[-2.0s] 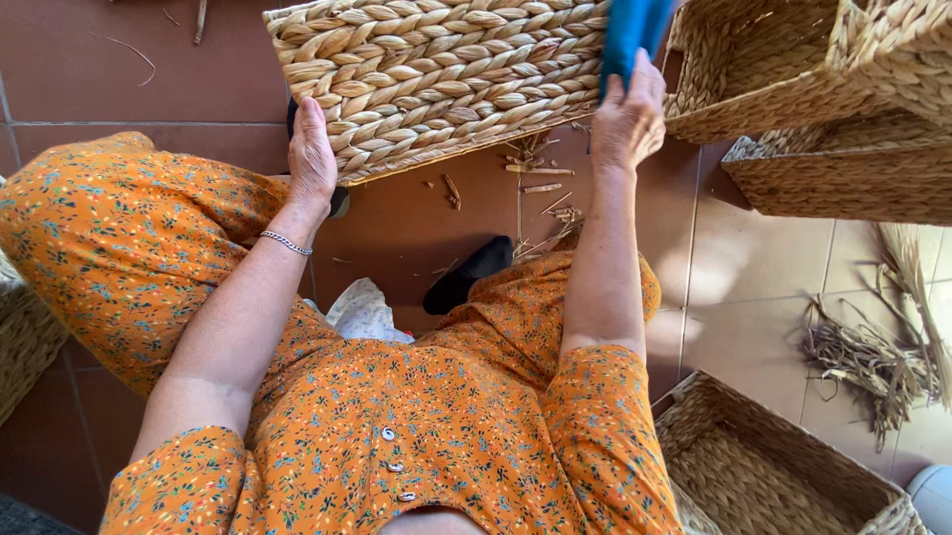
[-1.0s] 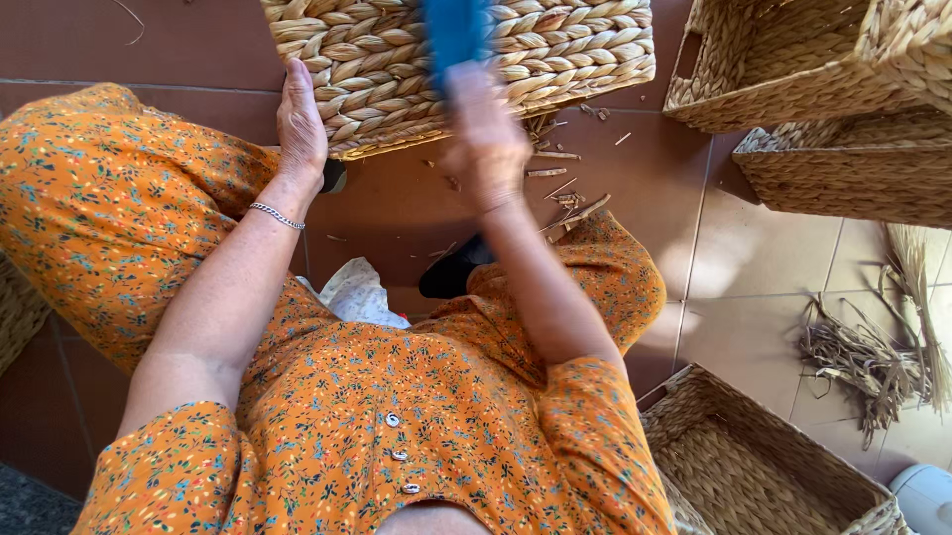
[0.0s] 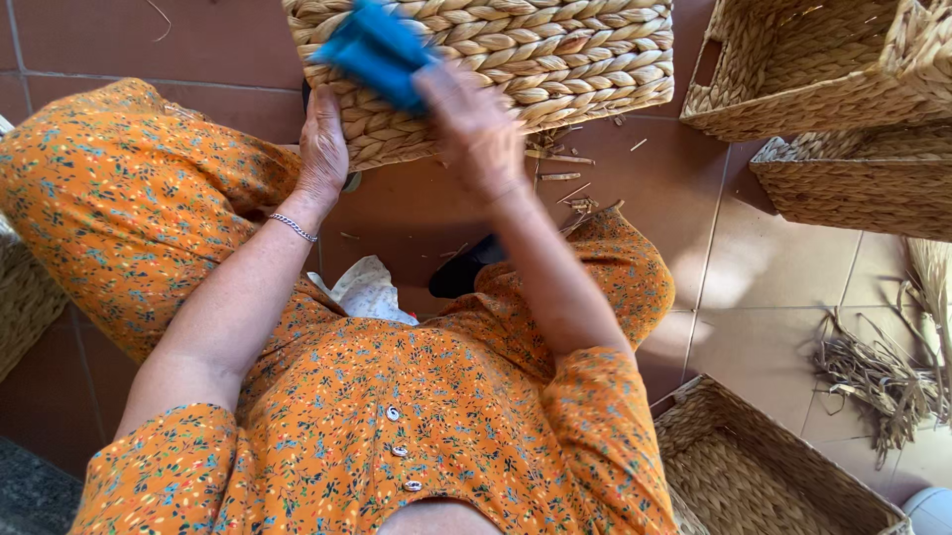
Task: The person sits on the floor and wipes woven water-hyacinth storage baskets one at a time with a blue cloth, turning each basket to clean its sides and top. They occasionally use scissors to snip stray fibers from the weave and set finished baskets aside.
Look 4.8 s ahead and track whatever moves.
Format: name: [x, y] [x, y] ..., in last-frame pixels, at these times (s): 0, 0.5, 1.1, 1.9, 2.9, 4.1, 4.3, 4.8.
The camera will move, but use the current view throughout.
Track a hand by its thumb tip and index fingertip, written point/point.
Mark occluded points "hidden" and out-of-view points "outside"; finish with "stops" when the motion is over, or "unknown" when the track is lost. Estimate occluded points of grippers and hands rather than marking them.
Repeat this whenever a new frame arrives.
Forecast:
woven water-hyacinth basket: [483, 62] [474, 76] [476, 91] [498, 130] [457, 89] [466, 79] [453, 77] [454, 72]
blue cloth: [375, 53] [457, 31] [658, 7] [718, 73] [647, 87] [301, 65] [563, 5] [319, 72]
left hand: [318, 76]/[330, 61] [325, 93]/[336, 79] [355, 137]/[348, 109] [323, 168]/[346, 170] [335, 110]/[305, 60] [328, 126]/[308, 93] [337, 131]/[305, 100] [330, 122]/[304, 89]
right hand: [455, 112]/[422, 77] [477, 121]/[460, 63] [612, 59]/[650, 23] [734, 93]/[730, 76] [634, 95]/[665, 78] [385, 108]/[345, 74] [576, 31]/outside [388, 139]/[357, 99]

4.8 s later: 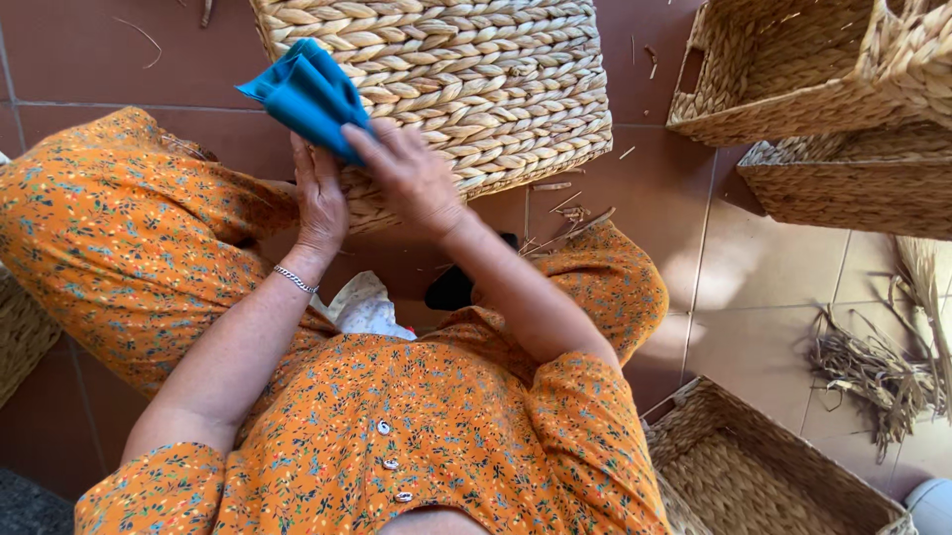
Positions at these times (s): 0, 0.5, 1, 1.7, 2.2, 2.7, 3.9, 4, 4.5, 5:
woven water-hyacinth basket: [443, 89] [436, 89] [412, 88] [434, 95] [445, 84] [441, 88] [510, 93] [501, 126] [500, 63] [494, 91]
blue cloth: [309, 97] [529, 62] [592, 72] [588, 65] [317, 123] [608, 77] [445, 180] [477, 99] [446, 185] outside
left hand: [323, 143]/[295, 111] [317, 127]/[298, 98] [318, 126]/[291, 96] [307, 125]/[304, 91] [290, 119]/[308, 107] [292, 91]/[333, 84] [427, 105]/[427, 27] [433, 144]/[430, 62] [416, 55]/[430, 1] [426, 82]/[435, 25]
right hand: [380, 158]/[348, 121] [520, 129]/[522, 81] [576, 102]/[603, 65] [575, 105]/[592, 72] [406, 174]/[367, 142] [592, 109]/[626, 85] [510, 223]/[497, 196] [558, 146]/[549, 115] [475, 275]/[464, 247] [522, 70]/[562, 19]

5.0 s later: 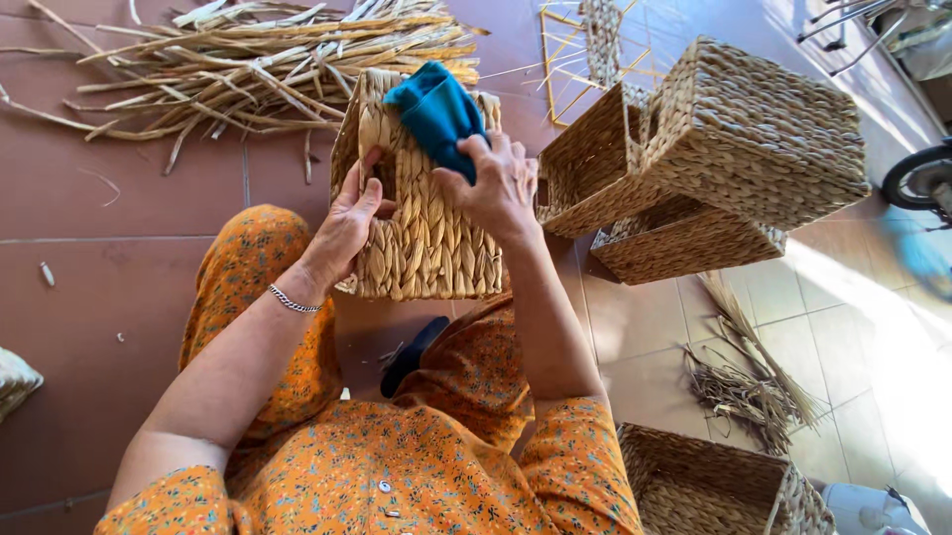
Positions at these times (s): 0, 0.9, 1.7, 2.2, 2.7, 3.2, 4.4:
woven water-hyacinth basket: [424, 190] [427, 195] [428, 190] [433, 170] [423, 171] [435, 205] [423, 242]
blue cloth: [439, 116] [465, 59] [473, 71] [409, 204] [407, 174] [477, 80] [526, 157]
left hand: [378, 185]/[379, 154] [373, 182]/[377, 153] [381, 184]/[384, 151] [385, 163]/[392, 140] [359, 150]/[377, 138] [386, 193]/[395, 171] [393, 188]/[399, 178]
right hand: [444, 172]/[465, 142] [463, 100]/[487, 66] [479, 111]/[485, 77] [452, 243]/[442, 214] [442, 229]/[427, 193] [480, 116]/[491, 84] [534, 180]/[538, 165]

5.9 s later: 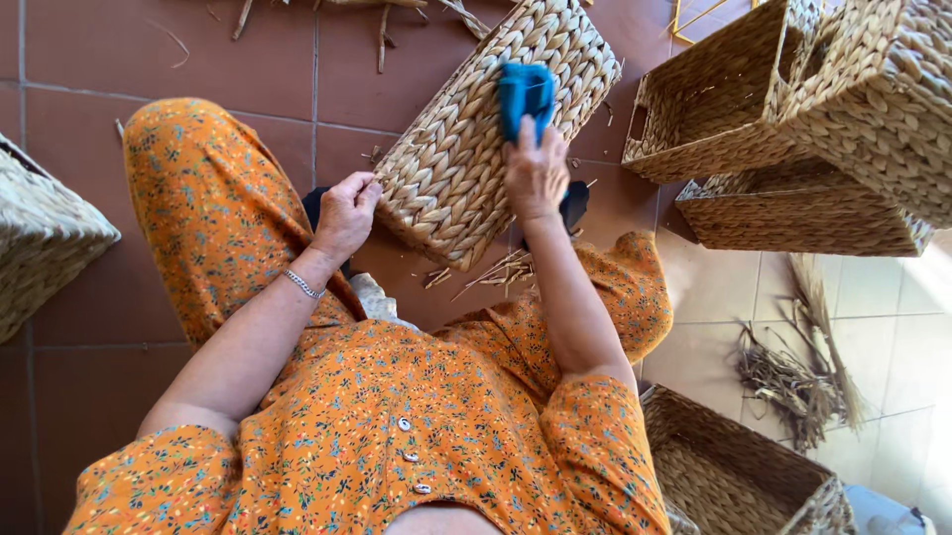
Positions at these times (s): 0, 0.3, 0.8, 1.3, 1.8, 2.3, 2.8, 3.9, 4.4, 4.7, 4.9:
woven water-hyacinth basket: [491, 134] [495, 115] [480, 147] [484, 152] [496, 142] [478, 151] [485, 152] [453, 171] [455, 170] [379, 159] [363, 178]
blue cloth: [525, 101] [409, 189] [546, 65] [509, 94] [410, 223] [578, 90] [588, 88] [522, 124] [378, 213] hidden hidden
left hand: [381, 176]/[381, 174] [373, 175]/[377, 165] [368, 177]/[370, 185] [389, 162]/[377, 191] [381, 159]/[384, 175] [356, 163]/[376, 177] [367, 190]/[367, 194] [351, 172]/[355, 179] [334, 176]/[340, 184] [299, 158]/[302, 157] [275, 164]/[279, 161]
right hand: [506, 141]/[523, 111] [427, 244]/[420, 211] [535, 91]/[552, 62] [548, 110]/[535, 82] [441, 265]/[419, 227] [568, 88]/[593, 65] [573, 105]/[594, 76] [539, 135]/[535, 117] [427, 241]/[414, 204] unknown

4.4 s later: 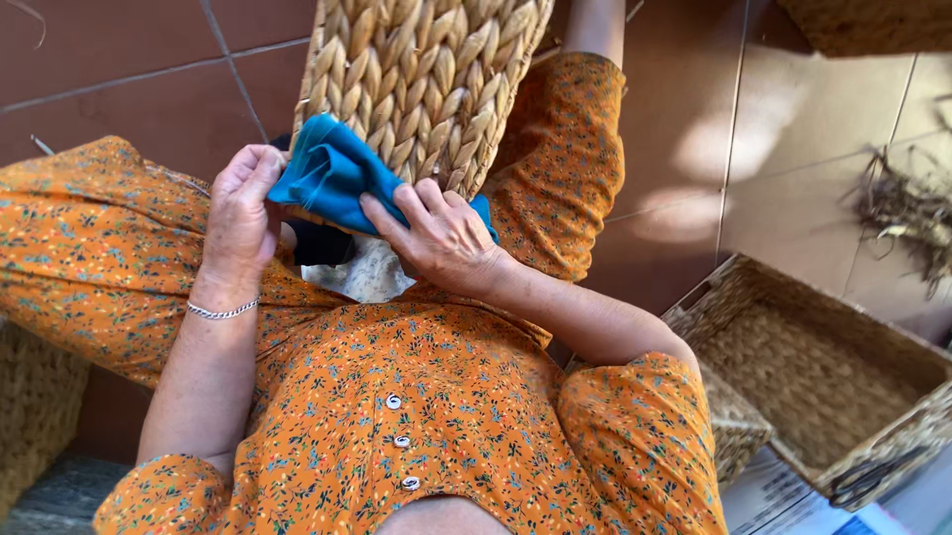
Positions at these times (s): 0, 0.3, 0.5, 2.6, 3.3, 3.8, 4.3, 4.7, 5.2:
woven water-hyacinth basket: [416, 82] [352, 101] [356, 134] [423, 94] [424, 43] [422, 45] [428, 48] [417, 59] [432, 51]
blue cloth: [339, 175] hidden hidden outside outside outside outside outside outside
dark metal scissors: [875, 474] [875, 474] [875, 474] hidden [357, 241] [360, 225] [353, 226] [452, 173] outside
left hand: [266, 150]/[278, 158] [219, 138]/[222, 135] [200, 150]/[204, 144] [291, 129]/[286, 138] [306, 132]/[302, 138] [311, 142]/[307, 149] [296, 137]/[302, 150] [276, 111]/[247, 95] [330, 92]/[340, 117]

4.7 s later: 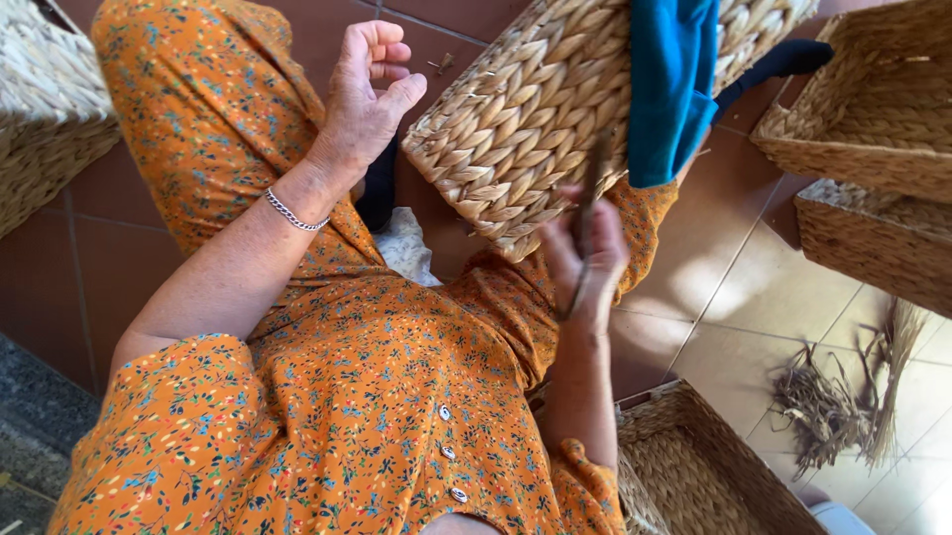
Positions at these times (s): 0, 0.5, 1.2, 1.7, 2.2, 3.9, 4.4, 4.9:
woven water-hyacinth basket: [573, 104] [582, 104] [587, 102] [589, 91] [575, 107] [578, 141] [573, 124] [605, 55]
blue cloth: [672, 86] [646, 25] [696, 41] [448, 205] [684, 44] [485, 132] [598, 68] [546, 171]
dark metal scissors: [586, 208] [661, 76] [762, 59] [494, 250] [732, 62] outside hidden hidden
left hand: [420, 77]/[403, 50] [465, 86]/[455, 109] [453, 89]/[450, 105] [449, 89]/[447, 108] [450, 82]/[443, 104] [439, 160]/[468, 145] [548, 141]/[562, 100] [432, 206]/[437, 183]
right hand: [547, 220]/[567, 191] [627, 92]/[673, 56] [718, 30]/[737, 10] [503, 249]/[497, 229] [687, 66]/[696, 34] outside [782, 522]/[791, 521] [538, 188]/[606, 146]

